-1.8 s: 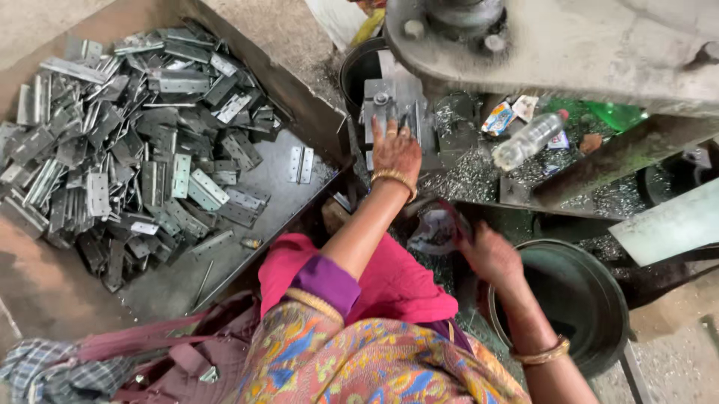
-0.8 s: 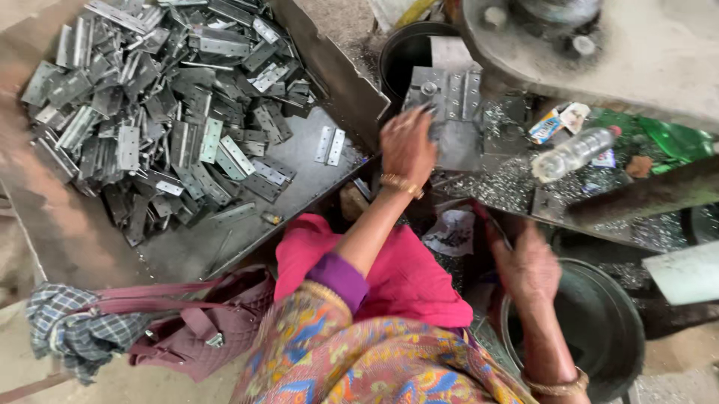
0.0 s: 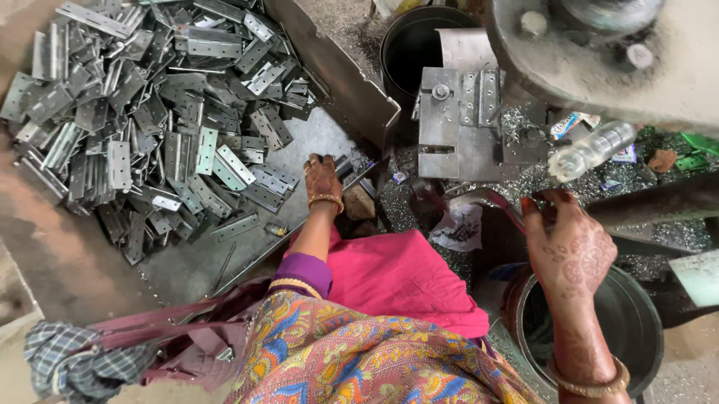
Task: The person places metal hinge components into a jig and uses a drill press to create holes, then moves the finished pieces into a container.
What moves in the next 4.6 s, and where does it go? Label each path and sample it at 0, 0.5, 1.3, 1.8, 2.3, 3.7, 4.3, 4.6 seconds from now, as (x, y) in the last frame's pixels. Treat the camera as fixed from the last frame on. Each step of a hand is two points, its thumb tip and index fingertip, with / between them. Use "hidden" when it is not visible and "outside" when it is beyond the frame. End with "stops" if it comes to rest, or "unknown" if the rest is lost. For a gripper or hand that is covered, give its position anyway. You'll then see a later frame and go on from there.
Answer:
curved dark red press lever: (492, 198) (497, 196) (494, 204) (492, 198) (488, 195) (507, 197) (487, 215) (486, 199)
steel hinge: (480, 99) (480, 99) (483, 68) (474, 46) hidden hidden hidden hidden
steel hinge: (338, 167) (466, 135) (472, 118) (474, 100) (473, 83) hidden hidden hidden
steel hinge: hidden hidden (503, 120) (503, 120) (503, 120) (485, 118) (466, 110) (464, 109)
left hand: (328, 171)/(328, 158) (434, 136)/(429, 122) (468, 138)/(460, 124) (467, 136)/(460, 124) (464, 123)/(457, 111) (487, 132)/(480, 127) (466, 140)/(459, 124) (467, 136)/(460, 122)
right hand: (527, 201)/(542, 196) (520, 205)/(534, 198) (501, 234)/(519, 230) (499, 230)/(519, 227) (497, 230)/(515, 224) (522, 200)/(542, 184) (491, 249)/(509, 244) (495, 239)/(515, 230)

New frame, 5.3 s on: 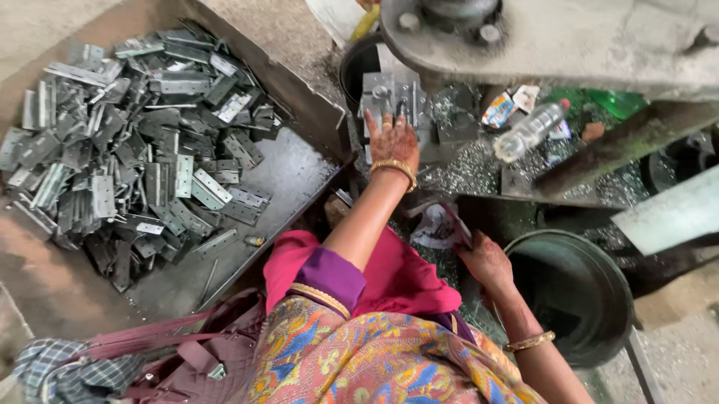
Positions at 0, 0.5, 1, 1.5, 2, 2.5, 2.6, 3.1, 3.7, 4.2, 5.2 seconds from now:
curved dark red press lever: (449, 213) (447, 205) (449, 219) (425, 201) (432, 196) (429, 192) (433, 195) (436, 197) (433, 197) (435, 193) (441, 196)
steel hinge: (404, 105) (396, 92) (397, 103) (409, 107) (409, 107) (409, 107) (409, 107) (409, 107) (409, 107) (409, 107) (402, 90)
steel hinge: (247, 199) (247, 199) (247, 199) (259, 204) (302, 187) (297, 194) (298, 194) (296, 197) (355, 148) (405, 135) (399, 124)
left hand: (410, 135)/(405, 125) (409, 118)/(404, 106) (407, 128)/(407, 108) (279, 215)/(255, 208) (309, 197)/(292, 177) (283, 180)/(285, 183) (283, 183)/(284, 183) (287, 193)/(288, 180) (363, 175)/(367, 166) (415, 160)/(408, 157) (413, 145)/(407, 139)
right hand: (451, 249)/(473, 241) (458, 239)/(477, 231) (459, 253)/(482, 244) (466, 205)/(483, 192) (465, 202)/(487, 192) (455, 201)/(476, 181) (454, 202)/(477, 184) (457, 204)/(476, 186) (452, 203)/(473, 188) (449, 213)/(468, 194) (455, 225)/(478, 223)

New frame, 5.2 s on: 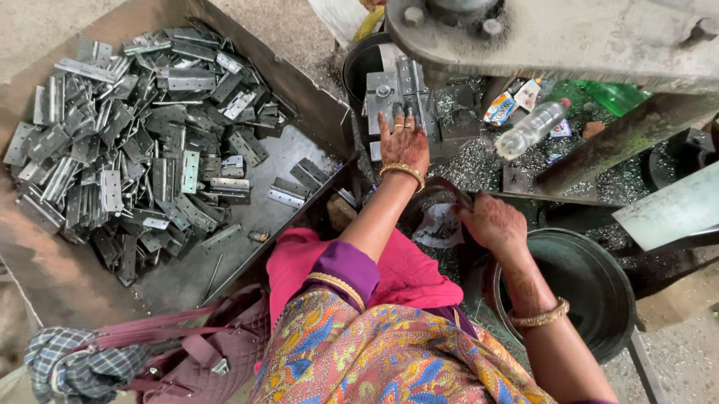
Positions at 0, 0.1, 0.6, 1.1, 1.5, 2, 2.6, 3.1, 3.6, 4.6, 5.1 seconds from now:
curved dark red press lever: (445, 185) (451, 197) (451, 204) (456, 205) (454, 188) (447, 183) (451, 204) (450, 193) (446, 191) (435, 184) (436, 184)
steel hinge: (407, 112) (406, 95) (406, 88) (411, 79) hidden hidden hidden hidden hidden (408, 61) (408, 61)
steel hinge: (429, 121) (429, 121) (429, 121) (437, 143) (444, 159) (421, 140) (412, 121) (411, 110) (410, 98) (415, 104) (415, 104)
steel hinge: (288, 193) (288, 193) (288, 193) (288, 193) (288, 193) (288, 193) (288, 193) (288, 193) (288, 193) (288, 208) (295, 203)
left hand: (419, 134)/(413, 128) (415, 129)/(411, 118) (412, 124)/(408, 114) (412, 119)/(409, 108) (428, 172)/(430, 161) (422, 164)/(417, 151) (419, 147)/(413, 139) (415, 131)/(408, 125) (418, 130)/(412, 119) (291, 196)/(272, 194) (291, 213)/(280, 193)
right hand: (459, 213)/(480, 212) (459, 227)/(478, 225) (461, 236)/(476, 233) (458, 235)/(473, 232) (463, 188)/(477, 176) (461, 195)/(477, 179) (462, 232)/(480, 230) (459, 226)/(482, 214) (462, 225)/(486, 211) (461, 182)/(482, 163) (459, 184)/(480, 164)

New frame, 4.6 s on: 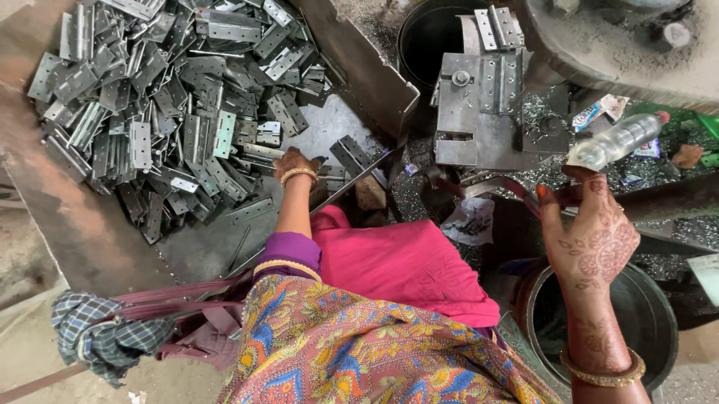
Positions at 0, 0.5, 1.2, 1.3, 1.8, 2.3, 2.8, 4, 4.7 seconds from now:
curved dark red press lever: (508, 184) (510, 184) (516, 186) (515, 186) (513, 183) (513, 182) (513, 186) (513, 181) (502, 204)
steel hinge: (500, 84) (500, 84) (500, 84) (500, 84) (500, 84) (500, 84) (500, 84) (500, 84) (511, 38)
steel hinge: (319, 180) (327, 174) (338, 171) (338, 170) (336, 167) (328, 174) (310, 178) (503, 106) (500, 86)
left hand: (320, 164)/(299, 159) (319, 183)/(308, 160) (336, 184)/(318, 156) (339, 183)/(320, 155) (335, 177)/(325, 159) (326, 164)/(318, 155) (315, 176)/(302, 165) (492, 129)/(482, 116) (483, 126)/(482, 108)
right hand: (543, 188)/(574, 168) (540, 190)/(570, 169) (546, 190)/(578, 169) (544, 191)/(576, 170) (545, 192)/(574, 170) (546, 188)/(578, 170) (545, 191)/(577, 173) (527, 208)/(550, 190) (508, 241)/(526, 233)

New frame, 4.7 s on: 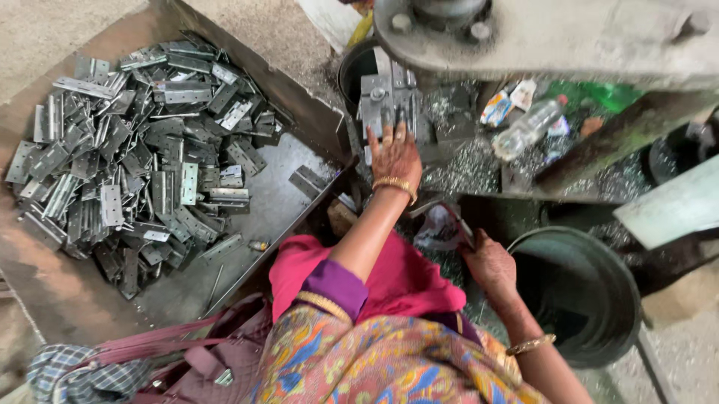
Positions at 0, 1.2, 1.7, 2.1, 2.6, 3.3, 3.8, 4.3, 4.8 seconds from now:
curved dark red press lever: (448, 210) (443, 191) (435, 190) (448, 187) (441, 187) (447, 207) (451, 205) (451, 215) (444, 204)
steel hinge: (425, 126) (425, 126) (425, 126) (425, 126) (407, 130) (396, 119) (400, 104) (395, 113) (385, 90)
left hand: (412, 146)/(410, 132) (408, 131)/(402, 118) (407, 154)/(405, 139) (433, 143)/(434, 131) (432, 163)/(411, 139) (407, 140)/(402, 127) (407, 129)/(400, 117) (405, 139)/(401, 124) (397, 127)/(394, 112)
right hand: (459, 241)/(476, 232) (456, 224)/(476, 212) (458, 204)/(476, 184) (453, 191)/(471, 178) (448, 205)/(470, 182) (456, 239)/(474, 227) (459, 235)/(479, 221) (458, 247)/(471, 238) (453, 247)/(471, 240)

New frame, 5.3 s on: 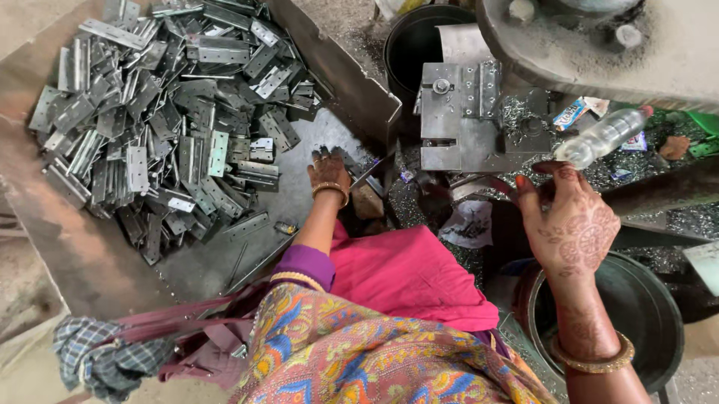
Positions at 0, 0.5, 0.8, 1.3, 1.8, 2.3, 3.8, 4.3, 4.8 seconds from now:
curved dark red press lever: (494, 183) (496, 182) (496, 185) (498, 182) (492, 187) (490, 191) (502, 190) (497, 203) (495, 192)
steel hinge: (480, 90) (480, 90) (480, 90) (480, 90) (475, 62) hidden hidden hidden hidden
steel hinge: (337, 159) (346, 165) (466, 134) (469, 112) (460, 103) (465, 83) hidden hidden hidden
steel hinge: hidden hidden hidden (489, 116) (489, 116) (489, 116) (459, 139) (457, 113) (460, 98)
left hand: (341, 169)/(334, 148) (344, 159)/(345, 154) (449, 167)/(445, 162) (475, 143)/(464, 132) (466, 126)/(456, 115) (467, 114)/(458, 105) (473, 171)/(463, 148) (469, 137)/(462, 121) (469, 124)/(461, 111)
right hand: (519, 181)/(542, 171) (523, 184)/(546, 175) (524, 192)/(542, 188) (515, 208)/(537, 195) (506, 223)/(528, 217) (502, 235)/(522, 229) (511, 207)/(534, 189) (507, 231)/(526, 222) (505, 224)/(525, 219)

